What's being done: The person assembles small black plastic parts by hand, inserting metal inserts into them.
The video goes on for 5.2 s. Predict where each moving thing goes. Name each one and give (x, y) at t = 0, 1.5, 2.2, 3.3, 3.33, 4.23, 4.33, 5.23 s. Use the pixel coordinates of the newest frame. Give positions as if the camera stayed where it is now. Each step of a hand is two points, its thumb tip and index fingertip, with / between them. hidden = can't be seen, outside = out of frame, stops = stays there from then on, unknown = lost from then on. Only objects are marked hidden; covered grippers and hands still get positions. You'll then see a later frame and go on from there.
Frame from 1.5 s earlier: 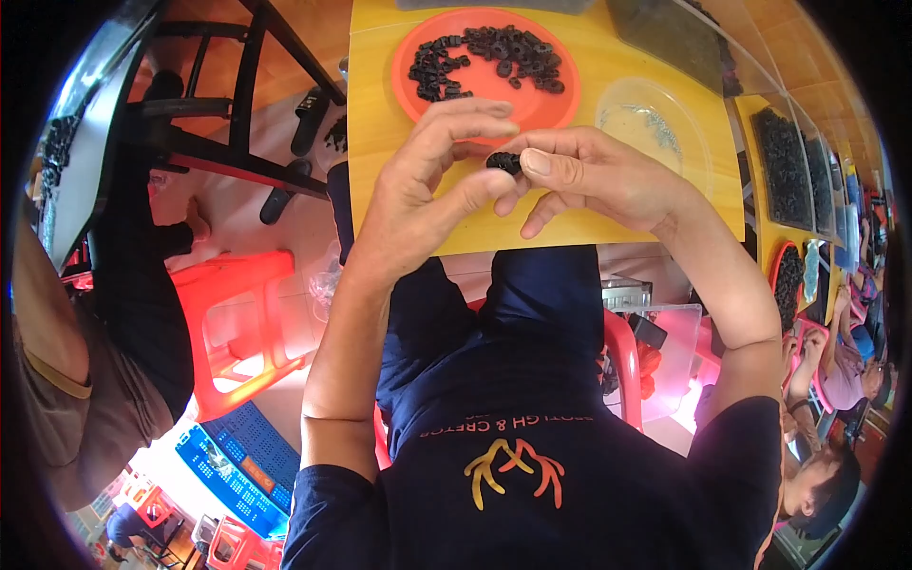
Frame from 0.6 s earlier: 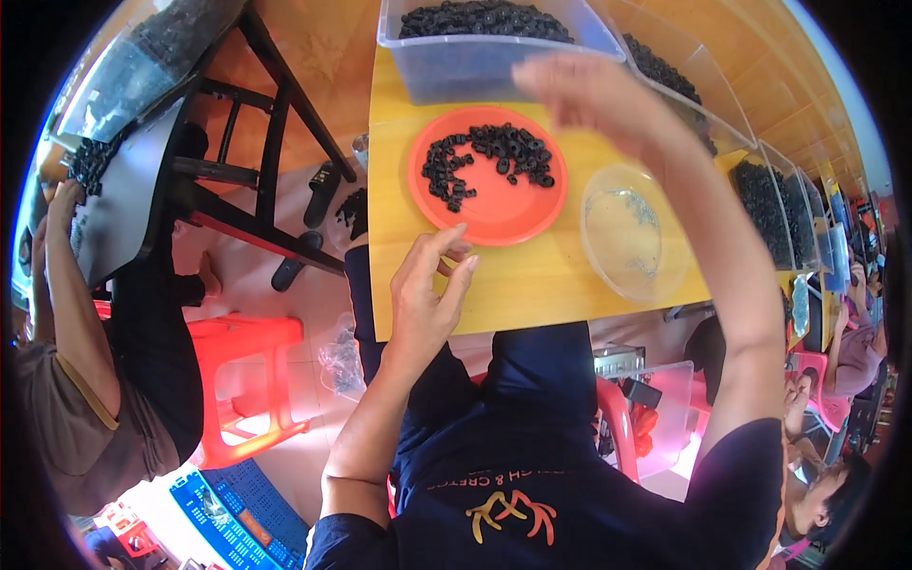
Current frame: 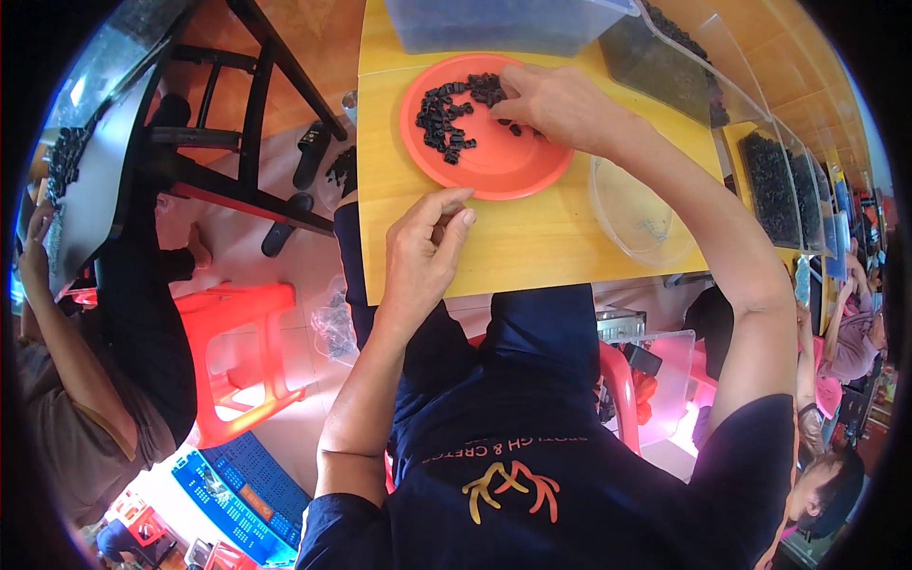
black oval plastic housing: hidden (483, 120) (496, 205) (483, 211) (482, 211) (483, 213) (484, 214) (520, 205)
left hand: (466, 215)/(464, 191) (461, 207)/(462, 187) (492, 219)/(490, 198) (476, 221)/(478, 204) (476, 222)/(478, 205) (474, 220)/(481, 205) (474, 221)/(480, 206) (502, 213)/(511, 196)
right hand: (527, 118)/(504, 110) (487, 126)/(488, 112) (517, 210)/(513, 195) (611, 171)/(613, 162) (611, 172)/(613, 162) (629, 172)/(626, 162) (628, 169)/(626, 161) (540, 202)/(523, 187)

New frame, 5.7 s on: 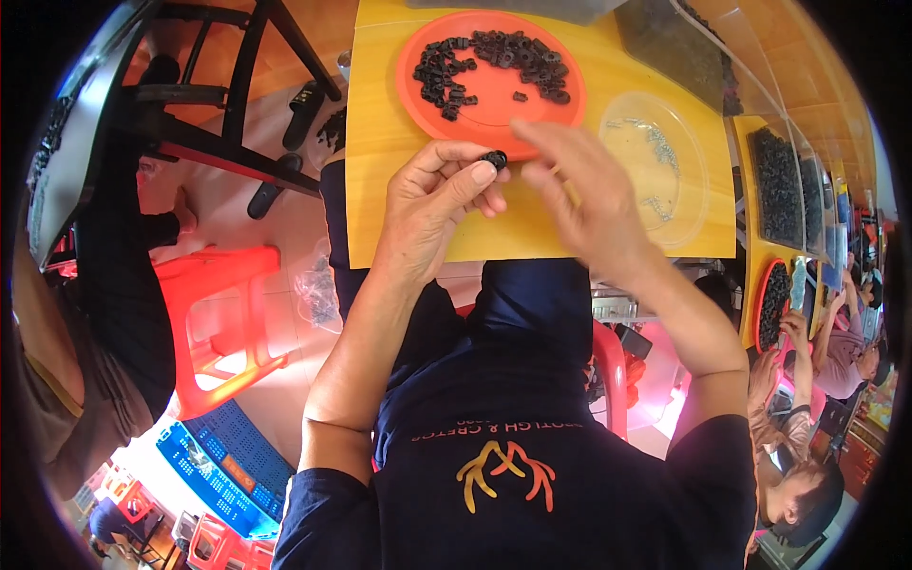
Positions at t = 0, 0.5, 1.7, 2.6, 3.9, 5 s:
black oval plastic housing: (494, 160) (471, 163) (505, 191) (508, 186) (510, 145) hidden
small black plastic plunger: (520, 97) (515, 97) (518, 186) (517, 186) hidden hidden
left hand: (481, 167)/(487, 150) (456, 173)/(462, 152) (504, 197)/(503, 184) (506, 188)/(504, 174) (507, 157)/(502, 130) (457, 165)/(453, 141)
right hand: (528, 176)/(523, 125) (525, 98)/(519, 88) (526, 186)/(541, 190) (519, 191)/(538, 201) (535, 111)/(481, 144) (522, 65)/(517, 52)

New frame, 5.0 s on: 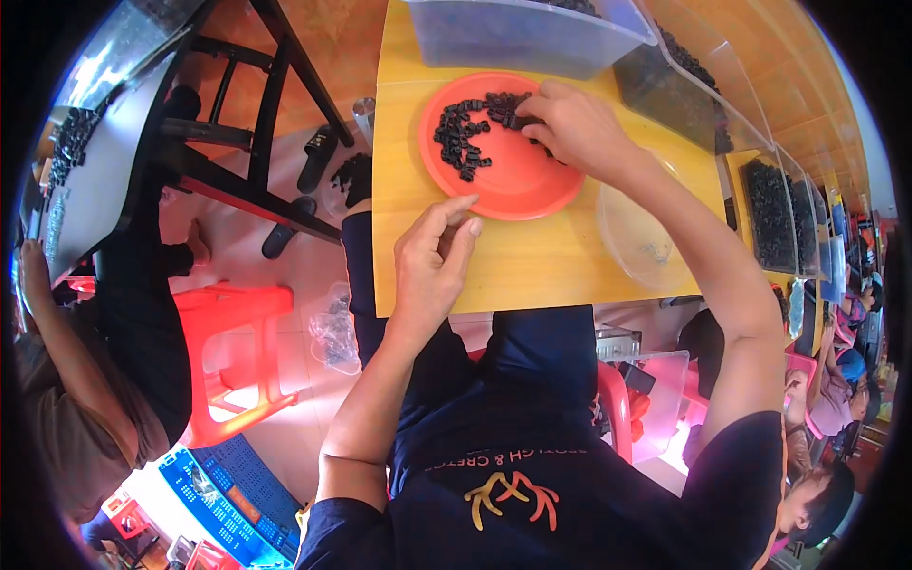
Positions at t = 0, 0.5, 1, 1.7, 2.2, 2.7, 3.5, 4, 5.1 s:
black oval plastic housing: hidden (518, 138) (508, 152) (471, 217) (473, 219) (466, 220) (466, 223) (518, 229) (493, 220)
small black plastic plunger: hidden hidden hidden (505, 132) (490, 165) (497, 162) stops
left hand: (474, 223)/(470, 201) (475, 225)/(475, 206) (477, 226)/(477, 208) (475, 229)/(474, 207) (476, 231)/(476, 211) (466, 230)/(466, 211) (465, 233)/(467, 216) (515, 240)/(516, 219) (493, 229)/(491, 215)
right hand: (531, 125)/(526, 112) (533, 140)/(528, 126) (515, 158)/(515, 140) (506, 199)/(503, 190) (503, 164)/(505, 153) (626, 143)/(624, 133) (614, 187)/(615, 180) (605, 200)/(592, 185) (519, 234)/(513, 191)

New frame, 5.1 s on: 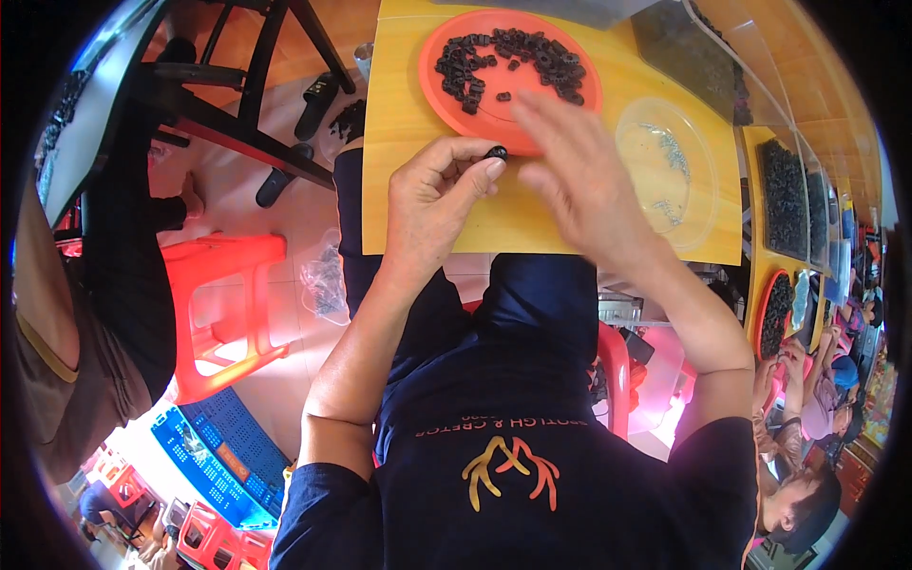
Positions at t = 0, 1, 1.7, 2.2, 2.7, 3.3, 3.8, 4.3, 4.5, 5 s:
black oval plastic housing: (496, 152) (495, 151) (514, 165) (525, 183) (518, 184) (531, 154) (525, 82) hidden hidden hidden
small black plastic plunger: (503, 97) (530, 127) (526, 159) (539, 179) hidden hidden hidden hidden hidden hidden
left hand: (495, 162)/(494, 148) (490, 158)/(489, 144) (511, 169)/(512, 155) (521, 186)/(524, 174) (512, 188)/(516, 166) (523, 171)/(531, 131) (506, 173)/(493, 123) (492, 177)/(491, 154) stops
right hand: (524, 168)/(519, 121) (536, 132)/(527, 126) (538, 159)/(529, 153) (548, 186)/(564, 188) (530, 192)/(524, 197) (562, 130)/(507, 147) (549, 63)/(523, 88) (565, 6)/(557, 2) (549, 65)/(552, 54) (542, 76)/(541, 66)

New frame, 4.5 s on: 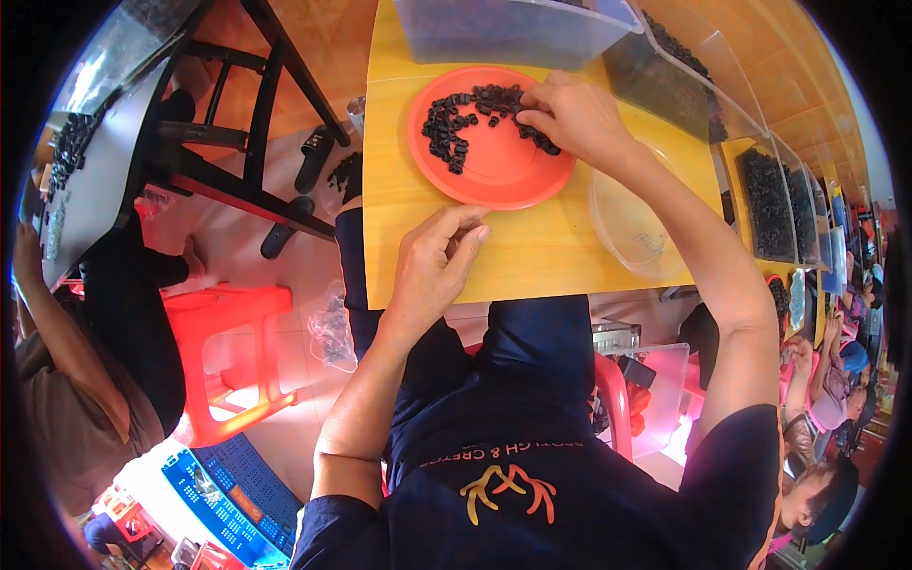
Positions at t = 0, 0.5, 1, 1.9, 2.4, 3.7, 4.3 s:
black oval plastic housing: hidden (502, 136) (498, 147) (505, 200) (509, 241) stops
left hand: (482, 230)/(482, 212) (479, 228)/(481, 212) (481, 218)/(481, 202) (447, 187)/(451, 173) (506, 251)/(507, 224) stops
right hand: (527, 116)/(529, 104) (521, 128)/(519, 118) (503, 150)/(497, 132) (506, 281)/(504, 255) (525, 251)/(511, 234) (641, 180)/(638, 173) (615, 173)/(614, 166)

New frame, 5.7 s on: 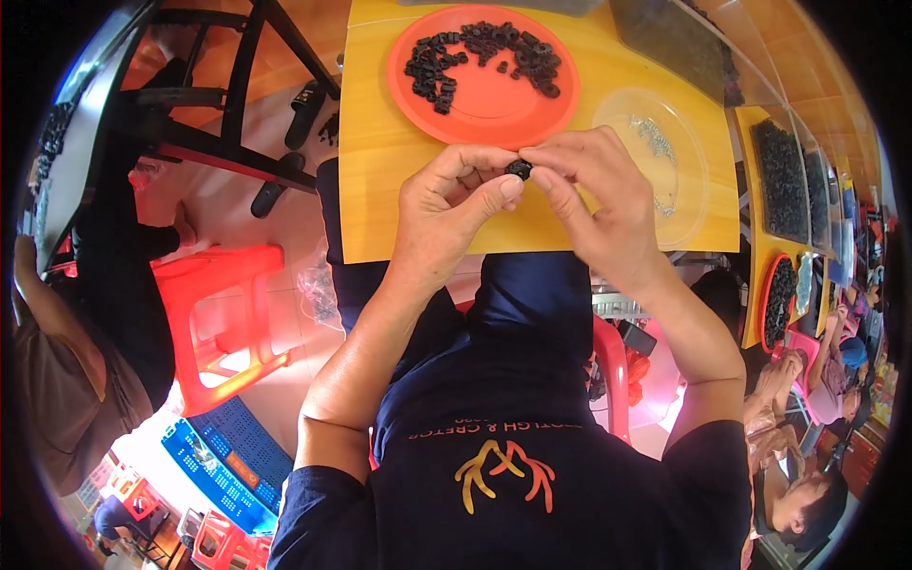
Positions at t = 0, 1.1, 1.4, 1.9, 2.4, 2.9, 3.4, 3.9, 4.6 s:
black oval plastic housing: (519, 170) (466, 160) (462, 155) (464, 160) (458, 148) (469, 155) (491, 180) (496, 190) (506, 191)
small black plastic plunger: hidden hidden hidden (464, 110) (470, 126) (481, 147) (504, 173) (515, 186) (531, 173)
left hand: (511, 183)/(509, 161) (464, 172)/(461, 155) (459, 166)/(456, 150) (461, 172)/(456, 154) (452, 156)/(453, 140) (463, 164)/(463, 146) (488, 187)/(489, 169) (492, 195)/(495, 179) (503, 206)/(508, 181)
right hand: (538, 184)/(534, 152) (506, 84)/(497, 73) (510, 83)/(499, 75) (470, 113)/(472, 99) (478, 121)/(484, 130) (487, 139)/(490, 151) (512, 178)/(522, 174) (521, 189)/(548, 181) (522, 190)/(557, 207)

